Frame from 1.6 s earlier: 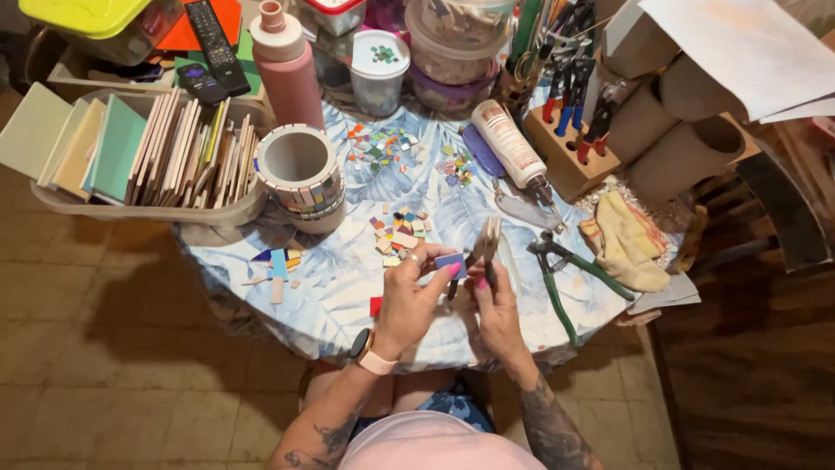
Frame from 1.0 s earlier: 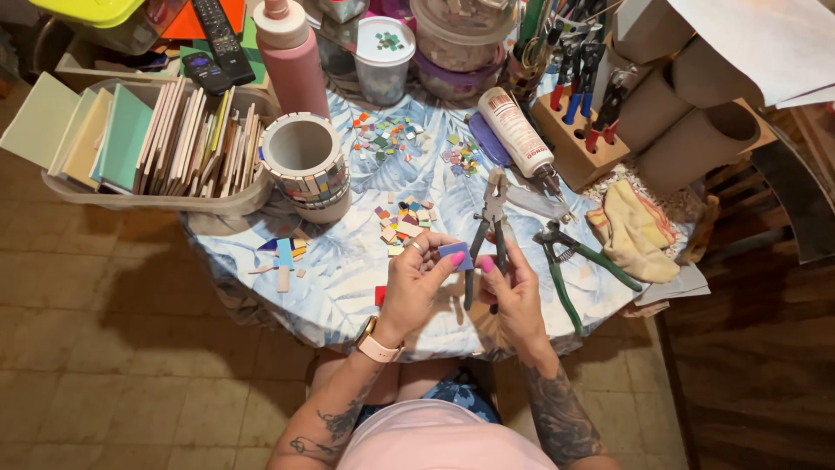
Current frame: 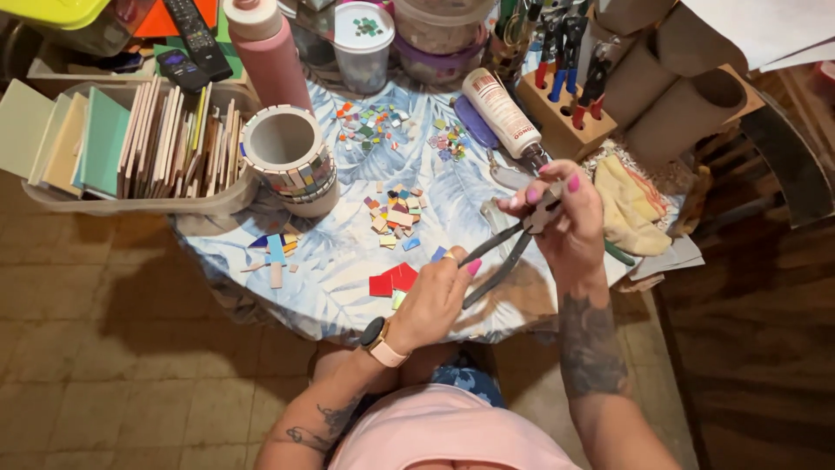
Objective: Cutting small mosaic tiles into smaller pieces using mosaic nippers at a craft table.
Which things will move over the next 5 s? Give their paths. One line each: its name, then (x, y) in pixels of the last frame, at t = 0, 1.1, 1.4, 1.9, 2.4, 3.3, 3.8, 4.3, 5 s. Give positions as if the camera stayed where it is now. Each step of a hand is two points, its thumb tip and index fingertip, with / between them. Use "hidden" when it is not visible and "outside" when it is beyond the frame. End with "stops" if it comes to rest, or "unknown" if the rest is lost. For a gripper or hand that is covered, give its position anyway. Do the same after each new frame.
gray-handled pliers: (524, 228) (481, 253) (467, 260) (456, 265) (471, 252) (529, 266) (523, 262) (506, 266) (505, 267)
blue mosaic tile: (441, 255) (441, 255) (441, 255) (441, 255) (441, 255) (450, 264) (453, 249) (458, 253) (459, 254)
left hand: (473, 264)/(470, 277) (458, 279)/(465, 311) (453, 283)/(460, 317) (444, 285)/(450, 320) (441, 281)/(445, 323) (443, 275)/(440, 253) (458, 253)/(458, 242) (449, 249)/(456, 234) (450, 251)/(459, 236)
right hand: (572, 176)/(544, 170) (486, 152)/(500, 208) (463, 158)/(482, 210) (447, 166)/(468, 215) (536, 214)/(447, 185) (535, 286)/(551, 298) (541, 288)/(556, 299) (528, 284)/(543, 291) (526, 283)/(543, 291)

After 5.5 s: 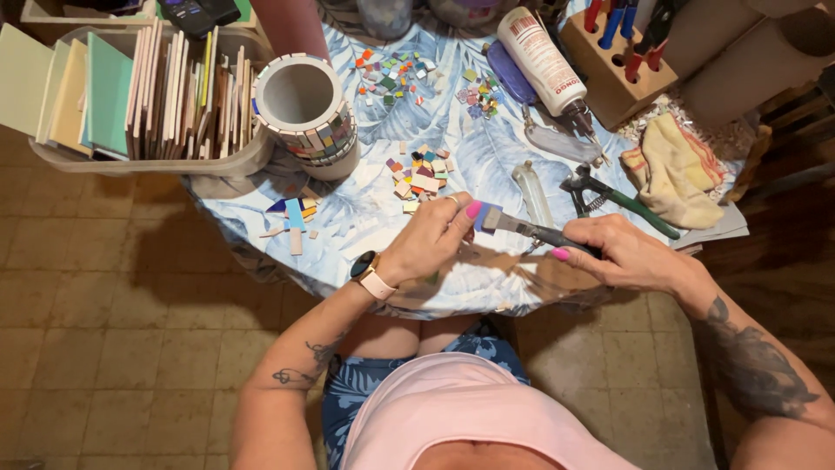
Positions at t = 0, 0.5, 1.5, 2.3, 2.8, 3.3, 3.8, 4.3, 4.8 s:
gray-handled pliers: (534, 231) (535, 234) (540, 237) (540, 238) (554, 243) (636, 155) (625, 160) (617, 161) (617, 161)
green-handled mosaic nippers: (599, 197) (599, 197) (599, 197) (599, 197) (599, 197) (599, 197) (599, 197) (610, 211) (634, 203)
blue mosaic tile: (484, 217) (484, 220) (491, 220) (490, 221) (493, 221) (512, 212) (523, 197) (507, 224) (519, 235)
left hand: (475, 206)/(473, 228) (478, 208)/(467, 231) (481, 208)/(472, 233) (482, 208)/(470, 233) (486, 207)/(469, 231) (507, 197)/(493, 215) (518, 197)/(501, 206) (495, 220)/(499, 241) (506, 230)/(506, 254)
right hand: (557, 251)/(582, 263) (557, 253)/(571, 264) (565, 265)/(571, 258) (559, 261)/(569, 262) (563, 281)/(588, 273) (623, 183)/(631, 173) (613, 180)/(636, 173) (600, 236)/(623, 245) (680, 232)/(665, 238)

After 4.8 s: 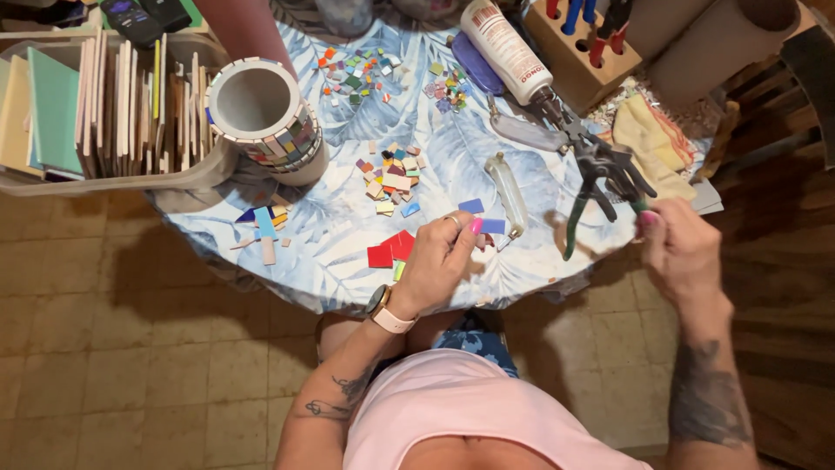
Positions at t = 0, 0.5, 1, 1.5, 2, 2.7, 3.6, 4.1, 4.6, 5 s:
green-handled mosaic nippers: (604, 185) (604, 216) (581, 214) (567, 221) (550, 212) (533, 224) (549, 224) (552, 228) (556, 225) (559, 232)
blue mosaic tile: (492, 226) (497, 230) (489, 232) (476, 225) (478, 234) (475, 234) (499, 227) stops
left hand: (478, 223)/(481, 246) (482, 224)/(487, 251) (473, 227)/(479, 254) (459, 220)/(466, 247) (462, 229)/(463, 255) (462, 230)/(459, 255) (493, 221)/(495, 222) (498, 221)/(498, 225) (494, 222)/(496, 220) (498, 226)/(499, 228)
right hand: (652, 212)/(639, 219) (621, 248)/(598, 236) (538, 243)/(613, 185) (583, 241)/(590, 213) (564, 237)/(558, 219) (568, 233)/(555, 219) (590, 235)/(594, 237) (593, 240)/(595, 241) (592, 245)/(600, 240) (592, 252)/(581, 230)

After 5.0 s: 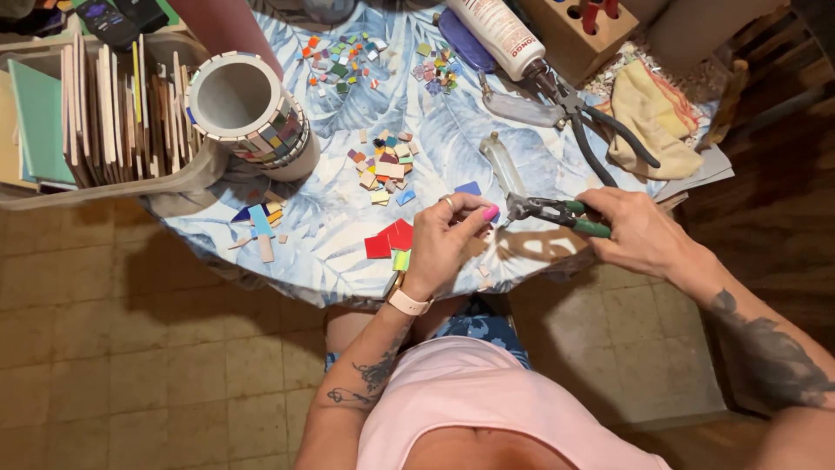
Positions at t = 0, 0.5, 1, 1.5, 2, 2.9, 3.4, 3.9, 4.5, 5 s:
blue mosaic tile: (494, 217) (499, 217) (503, 205) (507, 208) (516, 210) (511, 215) (511, 216) (503, 212) stops
left hand: (492, 211)/(493, 212) (492, 211)/(487, 202) (499, 204)/(495, 182) (501, 205)/(499, 193) (511, 208)/(498, 232) (506, 213)/(499, 238) (504, 213)/(499, 237) (494, 211)/(491, 234) stops
right hand: (593, 231)/(580, 209) (575, 242)/(578, 226) (575, 236)/(583, 219) (580, 228)/(590, 221) (593, 236)/(602, 226) (592, 244)/(594, 233) (585, 239)/(591, 240) (579, 236)/(588, 228) (577, 244)/(584, 225) (584, 245)/(583, 236)

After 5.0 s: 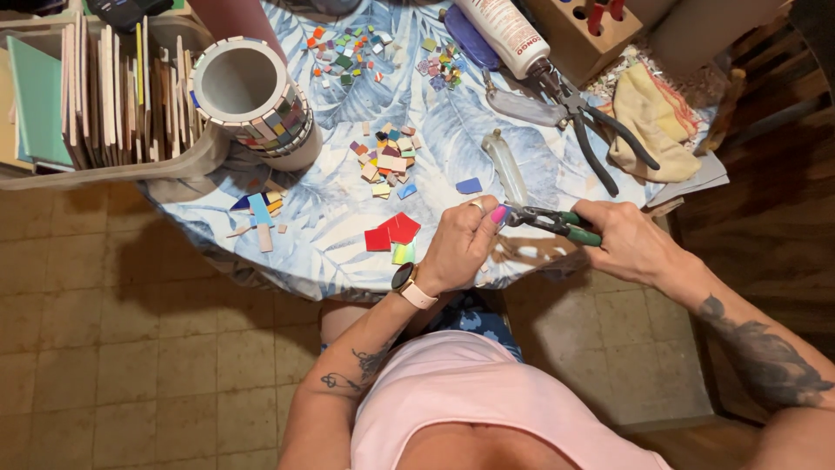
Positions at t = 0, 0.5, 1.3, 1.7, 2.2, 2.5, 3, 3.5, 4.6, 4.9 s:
left hand: (499, 209)/(493, 235) (504, 211)/(493, 238) (502, 215)/(490, 241) (503, 215)/(488, 243) (502, 218)/(488, 245) (502, 220)/(489, 244) (500, 218)/(489, 244) (500, 217)/(486, 236) (482, 213)/(486, 205) (483, 214)/(487, 207)
right hand: (584, 244)/(583, 234) (589, 246)/(579, 226) (586, 246)/(579, 232) (584, 246)/(578, 232) (590, 252)/(585, 241) (588, 254)/(587, 247) (585, 254)/(586, 243) (586, 258)/(568, 232) (560, 239)/(554, 220) (559, 240)/(558, 224)

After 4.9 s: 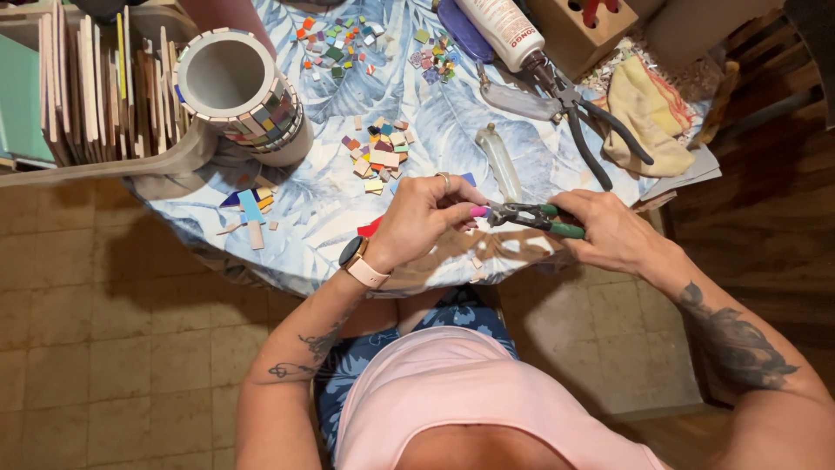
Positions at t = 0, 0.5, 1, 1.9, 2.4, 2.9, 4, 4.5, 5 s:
green-handled mosaic nippers: (534, 215) (536, 210) (597, 164) (587, 159) (586, 159) (585, 163) (580, 164) (578, 168) (522, 159)
blue mosaic tile: (488, 210) (485, 205) (435, 193) (393, 168) (383, 161) stops
left hand: (479, 209)/(482, 202) (474, 204)/(478, 194) (409, 180)/(432, 179) (386, 167)/(395, 159) (382, 165)/(375, 143) (459, 194)/(456, 179) (458, 193)/(451, 168) stops
right hand: (555, 234)/(554, 219) (555, 233)/(552, 219) (564, 177)/(549, 182) (556, 178)/(548, 177) (554, 180)/(547, 176) (551, 183)/(544, 179) (549, 186)/(542, 181) (551, 184)/(542, 178) (503, 184)/(544, 145)

